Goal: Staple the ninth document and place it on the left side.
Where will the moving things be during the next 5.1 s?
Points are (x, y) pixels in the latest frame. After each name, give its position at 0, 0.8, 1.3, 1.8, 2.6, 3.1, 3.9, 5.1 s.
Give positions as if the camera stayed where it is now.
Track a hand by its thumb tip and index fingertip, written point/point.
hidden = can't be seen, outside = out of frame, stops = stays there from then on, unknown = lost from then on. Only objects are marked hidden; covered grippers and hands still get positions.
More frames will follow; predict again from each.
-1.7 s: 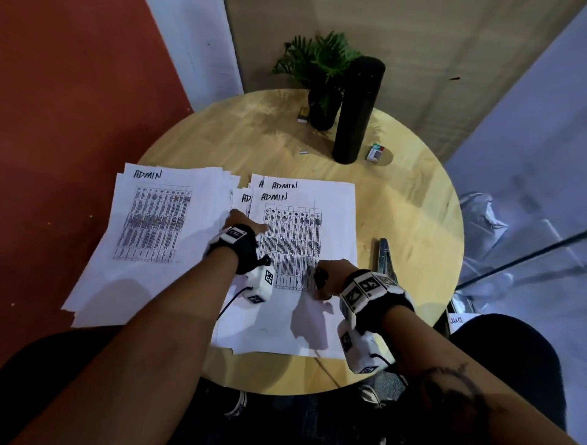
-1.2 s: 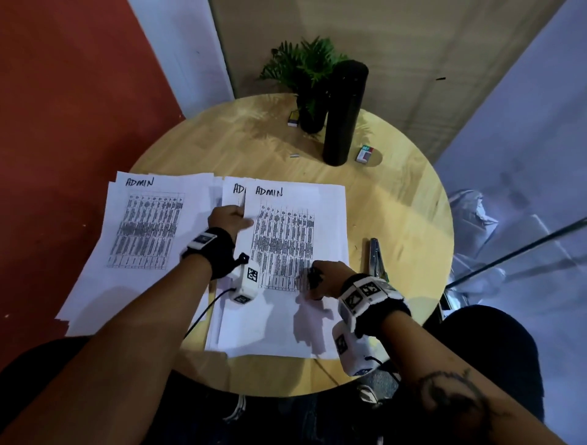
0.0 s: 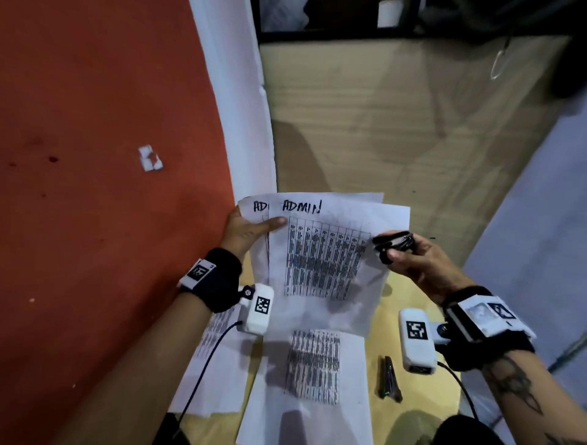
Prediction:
small black staple remover: (393, 244) (420, 193) (427, 178) (331, 157) (334, 161) (338, 156) (344, 155) (359, 177)
printed document marked ADMIN: (321, 264) (319, 261) (320, 234) (332, 217) (337, 230) (343, 228) (344, 231) (332, 228)
left hand: (291, 222)/(274, 206) (287, 159)/(280, 153) (293, 159)/(293, 156) (305, 146)/(315, 138) (317, 151)/(324, 138) (320, 150)/(327, 139) (323, 143)/(322, 144) (299, 161)/(294, 152)
right hand: (395, 258)/(379, 238) (394, 216)/(400, 188) (397, 189)/(415, 164) (312, 177)/(317, 135) (317, 176)/(317, 141) (319, 166)/(322, 142) (320, 164)/(328, 143) (340, 200)/(345, 169)

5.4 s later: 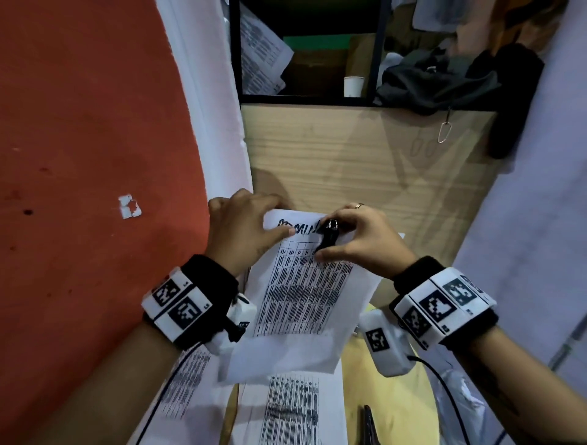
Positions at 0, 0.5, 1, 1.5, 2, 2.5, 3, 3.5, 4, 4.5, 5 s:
small black staple remover: (328, 233) (338, 228) (324, 214) (318, 214) (314, 218) (312, 218) (318, 212) (327, 214) (349, 274) (352, 278) (346, 279)
printed document marked ADMIN: (300, 295) (319, 307) (319, 308) (318, 307) (320, 311) (326, 313) (325, 320) (303, 314) (294, 288) (291, 288) (283, 273)
left hand: (301, 227)/(292, 203) (302, 216)/(299, 216) (307, 209)/(304, 208) (309, 209)/(300, 211) (310, 217)/(307, 217) (301, 218)/(303, 217) (298, 213)/(294, 219) (288, 210)/(279, 218) (281, 212)/(277, 218) (269, 217)/(273, 214) (245, 285)/(241, 275)
right hand: (309, 258)/(319, 231) (316, 249)/(324, 216) (307, 233)/(311, 193) (303, 230)/(304, 193) (299, 233)/(304, 203) (297, 229)/(301, 206) (298, 228)/(304, 203) (302, 220)/(315, 208) (327, 284)/(335, 272) (342, 292)/(335, 269) (334, 285)/(337, 274)

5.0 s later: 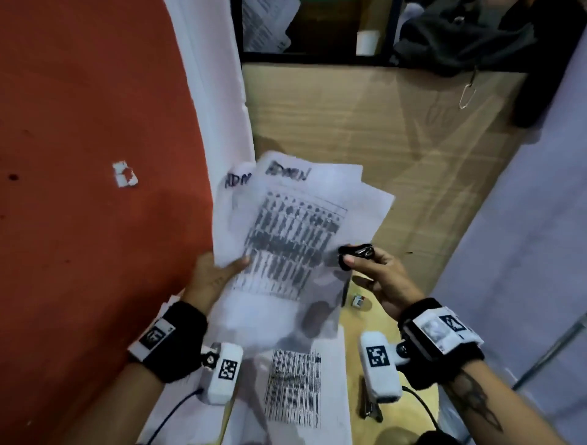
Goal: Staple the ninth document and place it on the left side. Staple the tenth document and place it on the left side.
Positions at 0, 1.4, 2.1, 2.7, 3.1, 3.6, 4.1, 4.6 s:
small black staple remover: (356, 254) (318, 424) (321, 421) (355, 354) (358, 298) (382, 275) (402, 262) (341, 232)
printed document marked ADMIN: (289, 248) (192, 365) stops
printed document marked ADMIN: (293, 395) (293, 395) (296, 388) (304, 354) (315, 318) (326, 307) (326, 316) (323, 310)
left hand: (248, 259)/(244, 249) (285, 375)/(260, 353) (274, 371)/(262, 369) (276, 342)/(273, 332) (270, 324)/(271, 311) (268, 272)/(239, 250) (279, 234)/(282, 229) (288, 224)/(294, 223)
right hand: (343, 261)/(346, 249) (310, 441)/(317, 434) (309, 437)/(318, 424) (339, 359)/(351, 349) (347, 302)/(350, 293) (386, 286)/(370, 264) (412, 280)/(384, 252) (312, 246)/(323, 208)

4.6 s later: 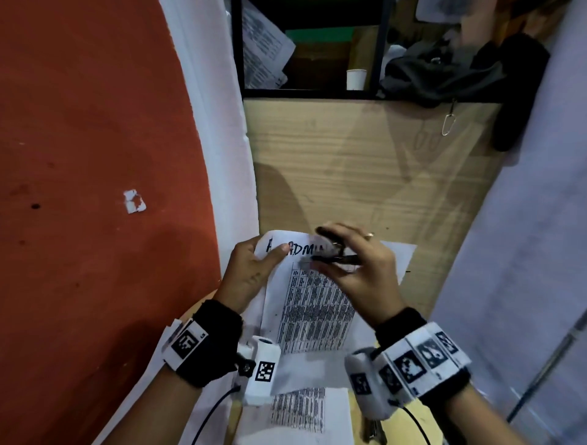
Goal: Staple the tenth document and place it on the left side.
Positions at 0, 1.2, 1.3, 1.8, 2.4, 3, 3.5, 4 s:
small black staple remover: (335, 248) (306, 252) (306, 252) (307, 251) (311, 249) (329, 274) (327, 260) (321, 261)
printed document marked ADMIN: (316, 310) (316, 322) (316, 322) (319, 327) (318, 329) (297, 308) (301, 308) (312, 311)
left hand: (287, 242)/(293, 241) (295, 242)/(297, 241) (297, 241)/(299, 243) (294, 240)/(299, 247) (292, 249)/(300, 242) (282, 239)/(284, 237) (285, 239)/(279, 248) (303, 250)/(288, 258)
right hand: (309, 261)/(318, 227) (292, 265)/(294, 238) (293, 266)/(294, 238) (292, 262)/(295, 241) (292, 261)/(297, 240) (316, 285)/(324, 262) (315, 276)/(316, 247) (304, 281)/(308, 254)

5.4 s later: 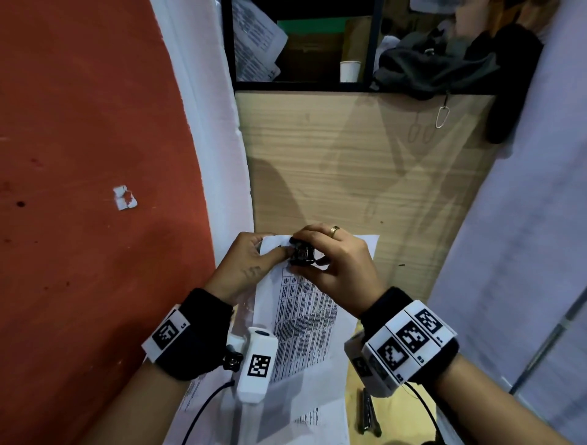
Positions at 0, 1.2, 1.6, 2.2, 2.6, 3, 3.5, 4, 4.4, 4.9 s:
small black staple remover: (303, 252) (300, 254) (297, 252) (302, 250) (299, 255) (300, 255) (368, 241) (311, 253) (319, 245) (319, 248)
right hand: (289, 266)/(293, 238) (290, 262)/(291, 244) (288, 262)/(289, 243) (288, 262)/(293, 243) (287, 263)/(290, 249) (289, 266)/(291, 246) (342, 236)/(351, 238) (290, 247)/(298, 251) (293, 246)/(301, 253) (293, 247)/(296, 251)

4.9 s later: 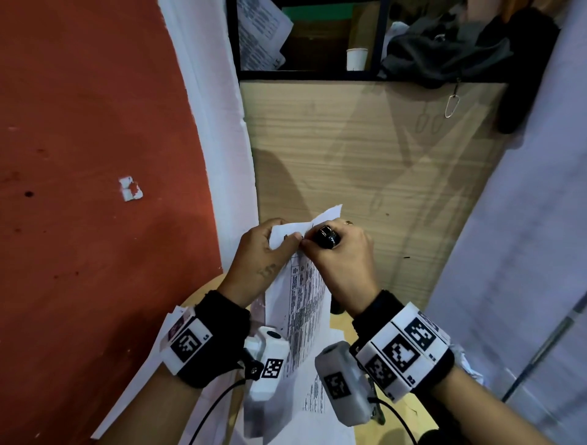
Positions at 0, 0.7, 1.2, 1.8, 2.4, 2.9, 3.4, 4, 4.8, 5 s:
small black staple remover: (327, 238) (322, 241) (309, 256) (317, 254) (364, 228) (321, 247) (325, 247) stops
printed document marked ADMIN: (305, 310) (312, 317) (302, 326) (310, 325) (318, 324) (306, 329) (317, 327) (312, 329) (315, 346) (316, 346)
left hand: (302, 229)/(297, 238) (304, 233)/(299, 247) (309, 246)/(306, 263) (314, 239)/(306, 251) (303, 239)/(299, 247) (305, 234)/(313, 245) (317, 237)/(315, 245) (312, 238)/(314, 244) (308, 245)/(317, 242) (304, 243)/(313, 243)
right hand: (300, 237)/(304, 241) (300, 239)/(306, 241) (309, 266)/(313, 256) (301, 260)/(313, 251) (341, 246)/(349, 217) (301, 267)/(307, 223) (306, 259)/(312, 227) (306, 259)/(311, 226) (308, 258)/(314, 234) (308, 257)/(312, 229)

